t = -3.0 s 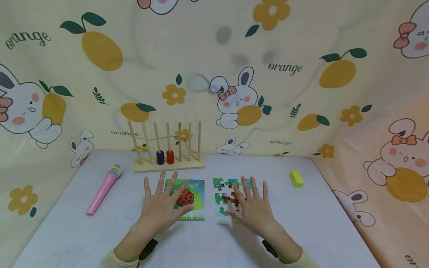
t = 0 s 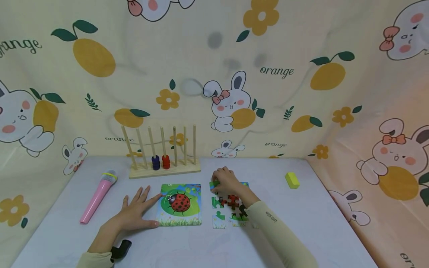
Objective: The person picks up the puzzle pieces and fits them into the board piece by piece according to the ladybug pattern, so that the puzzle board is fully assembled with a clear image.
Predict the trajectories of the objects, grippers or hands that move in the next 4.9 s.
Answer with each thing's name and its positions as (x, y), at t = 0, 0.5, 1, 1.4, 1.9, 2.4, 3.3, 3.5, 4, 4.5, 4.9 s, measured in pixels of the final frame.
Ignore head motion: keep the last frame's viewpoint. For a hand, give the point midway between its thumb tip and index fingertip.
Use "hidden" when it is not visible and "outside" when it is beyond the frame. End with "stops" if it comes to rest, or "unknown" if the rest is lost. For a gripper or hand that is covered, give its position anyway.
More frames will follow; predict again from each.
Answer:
green and blue corner puzzle piece: (214, 185) (214, 185) (212, 184) (188, 184) (167, 189) stops
right hand: (215, 187) (216, 186) (213, 183) (190, 183) (173, 187) (170, 190) (169, 191) (169, 192) (169, 193) (169, 192) (173, 197)

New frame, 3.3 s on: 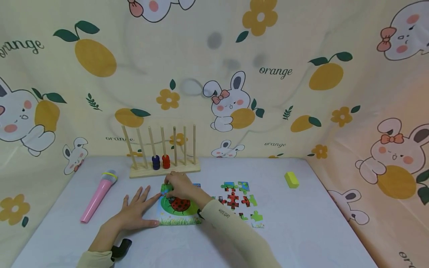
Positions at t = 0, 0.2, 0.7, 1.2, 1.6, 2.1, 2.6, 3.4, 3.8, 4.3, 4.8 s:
right hand: (169, 191) (169, 191) (169, 193) (169, 191) (173, 196) (173, 202) (173, 203) (169, 204) (178, 195) (231, 185) (234, 184)

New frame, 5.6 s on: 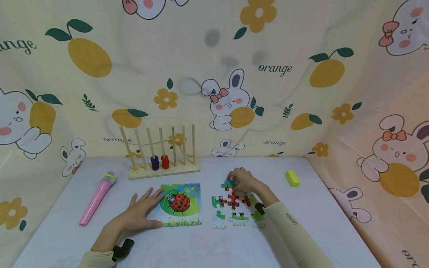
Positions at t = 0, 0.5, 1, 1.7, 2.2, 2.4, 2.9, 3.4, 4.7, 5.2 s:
blue, green and red edge puzzle piece: (228, 185) (227, 184) (228, 184) (220, 185) (195, 189) (188, 190) (181, 189) stops
right hand: (233, 185) (232, 186) (232, 184) (223, 181) (199, 183) (192, 186) (183, 188) (182, 190) stops

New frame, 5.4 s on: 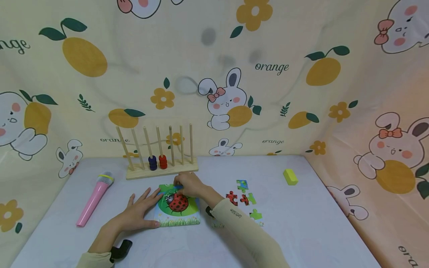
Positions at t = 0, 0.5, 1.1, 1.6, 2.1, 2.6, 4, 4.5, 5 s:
right hand: (179, 190) (179, 190) (179, 190) (180, 190) (175, 192) (175, 202) (232, 178) (245, 184) (244, 184)

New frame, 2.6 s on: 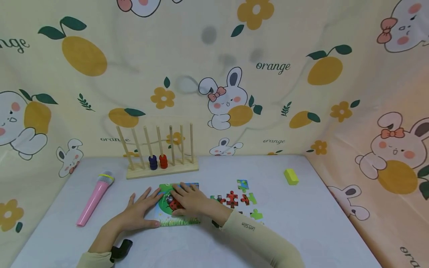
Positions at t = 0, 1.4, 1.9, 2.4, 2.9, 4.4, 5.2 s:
blue flowered corner puzzle piece: (243, 184) hidden (243, 183) (243, 182) (243, 182) (222, 177) (191, 188)
right hand: (175, 202) (233, 178) (245, 184) (245, 183) (245, 184) (224, 176) (195, 187)

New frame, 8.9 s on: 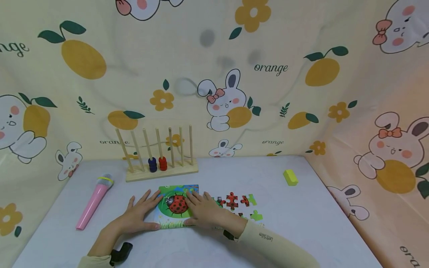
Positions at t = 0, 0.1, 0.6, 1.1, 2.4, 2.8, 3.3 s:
right hand: (188, 210) (187, 210) (187, 209) (214, 197) (221, 201) stops

